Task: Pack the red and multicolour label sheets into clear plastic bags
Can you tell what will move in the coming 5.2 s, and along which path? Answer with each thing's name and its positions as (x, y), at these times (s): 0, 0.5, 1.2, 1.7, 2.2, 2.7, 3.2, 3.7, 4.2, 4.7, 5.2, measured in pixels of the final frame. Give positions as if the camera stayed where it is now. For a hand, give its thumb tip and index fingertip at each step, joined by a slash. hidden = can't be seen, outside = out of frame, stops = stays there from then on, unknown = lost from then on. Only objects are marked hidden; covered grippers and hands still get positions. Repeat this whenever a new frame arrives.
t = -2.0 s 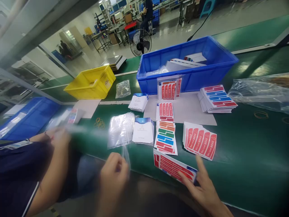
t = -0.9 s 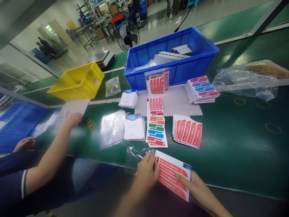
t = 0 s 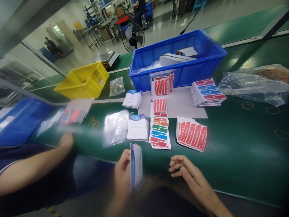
stack of red label sheets with card: (135, 166) (142, 166) (157, 163) (156, 163) (152, 161) (146, 151) (141, 129) (137, 110) (162, 86) (159, 87) (159, 87)
clear plastic bag: (137, 166) (143, 166) (157, 163) (156, 163) (152, 161) (146, 151) (141, 129) (137, 110) (162, 86) (159, 87) (159, 87)
bagged pack of red labels: (159, 107) (159, 107) (159, 107) (159, 107) (159, 107) (159, 106) (161, 108) (161, 83) hidden hidden hidden
white and blue card: (137, 127) (137, 127) (137, 127) (137, 127) (137, 127) (137, 127) (137, 127) (137, 127) (137, 127) (137, 127) (134, 149)
left hand: (136, 158)/(132, 167) (135, 162)/(134, 174) (149, 162)/(152, 165) (151, 161)/(153, 162) (150, 160)/(151, 162) (141, 152)/(142, 156) (129, 145)/(133, 145) (128, 105)/(131, 106) (155, 81)/(158, 75) (116, 123)/(116, 121) (127, 148)/(132, 144)
right hand: (180, 165)/(171, 162) (151, 192)/(149, 164) (170, 165)/(165, 167) (163, 163)/(158, 163) (157, 158)/(154, 162) (164, 105)/(164, 102) (163, 98)/(164, 95) (172, 72)/(171, 75) (168, 90)/(167, 88) (145, 121)/(142, 108) (138, 160)/(131, 153)

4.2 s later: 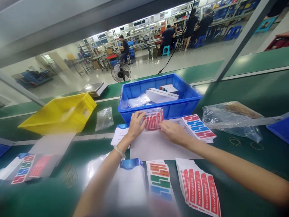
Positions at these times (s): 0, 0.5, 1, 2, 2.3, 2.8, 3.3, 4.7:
white and blue card: (132, 184) (132, 184) outside outside outside outside outside outside
multicolour label sheet: (161, 187) (161, 187) (161, 187) outside outside outside outside hidden
red label sheet: (201, 190) (201, 190) (201, 190) (201, 190) (201, 190) (201, 190) (204, 198) hidden
left hand: (146, 119)/(147, 113) (100, 189)/(100, 181) outside outside outside outside outside outside
right hand: (160, 128)/(158, 126) (139, 173)/(134, 152) outside outside (183, 213)/(183, 210) (205, 178)/(201, 172) (211, 177)/(216, 182) outside

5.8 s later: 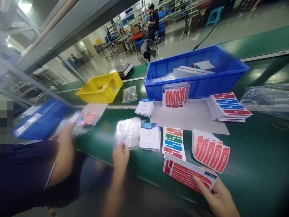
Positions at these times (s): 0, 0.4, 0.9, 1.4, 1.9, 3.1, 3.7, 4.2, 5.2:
white and blue card: (194, 175) (177, 173) hidden hidden hidden hidden hidden hidden hidden
red label sheet: (189, 175) (172, 175) (179, 182) (183, 180) (184, 178) (192, 191) (221, 190) (205, 193) (227, 196)
clear plastic bag: (128, 133) (130, 138) (170, 150) (174, 150) (173, 154) (188, 184) (155, 177) (194, 201) (138, 186)
clear plastic bag: hidden (129, 135) (154, 142) stops
left hand: (126, 147)/(127, 148) (139, 151)/(139, 153) (171, 171)/(171, 176) (174, 171)/(177, 174) (171, 175)/(173, 180) (172, 173)/(175, 181) (142, 172)/(142, 181) (182, 190)/(170, 192) (128, 181)/(127, 183)
right hand: (194, 175)/(195, 166) (179, 175)/(171, 169) (174, 170)/(170, 172) (178, 170)/(175, 175) (180, 169)/(178, 175) (192, 183)/(193, 195) (214, 194)/(207, 182) (205, 184)/(191, 177) (222, 199)/(214, 189)

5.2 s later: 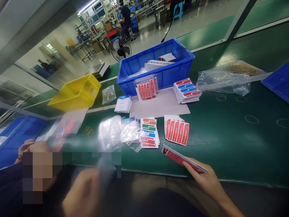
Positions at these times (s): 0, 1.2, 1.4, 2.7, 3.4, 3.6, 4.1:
red label sheet: (183, 160) (193, 183) (184, 177) (179, 160) (169, 158) (161, 143) (144, 86)
clear plastic bag: (105, 175) (158, 157) (158, 159) (179, 160) (169, 158) (161, 143) (144, 86)
left hand: (101, 174)/(101, 176) (177, 165)/(179, 170) (178, 165)/(179, 171) (172, 159)/(173, 161) (169, 158)/(173, 163) (155, 156)/(148, 135) (123, 145)/(129, 139)
right hand: (183, 164)/(179, 158) (192, 177)/(186, 174) (192, 170)/(182, 163) (190, 164)/(186, 164) (174, 159)/(169, 161) (165, 134)/(162, 137) (148, 79)/(148, 77)

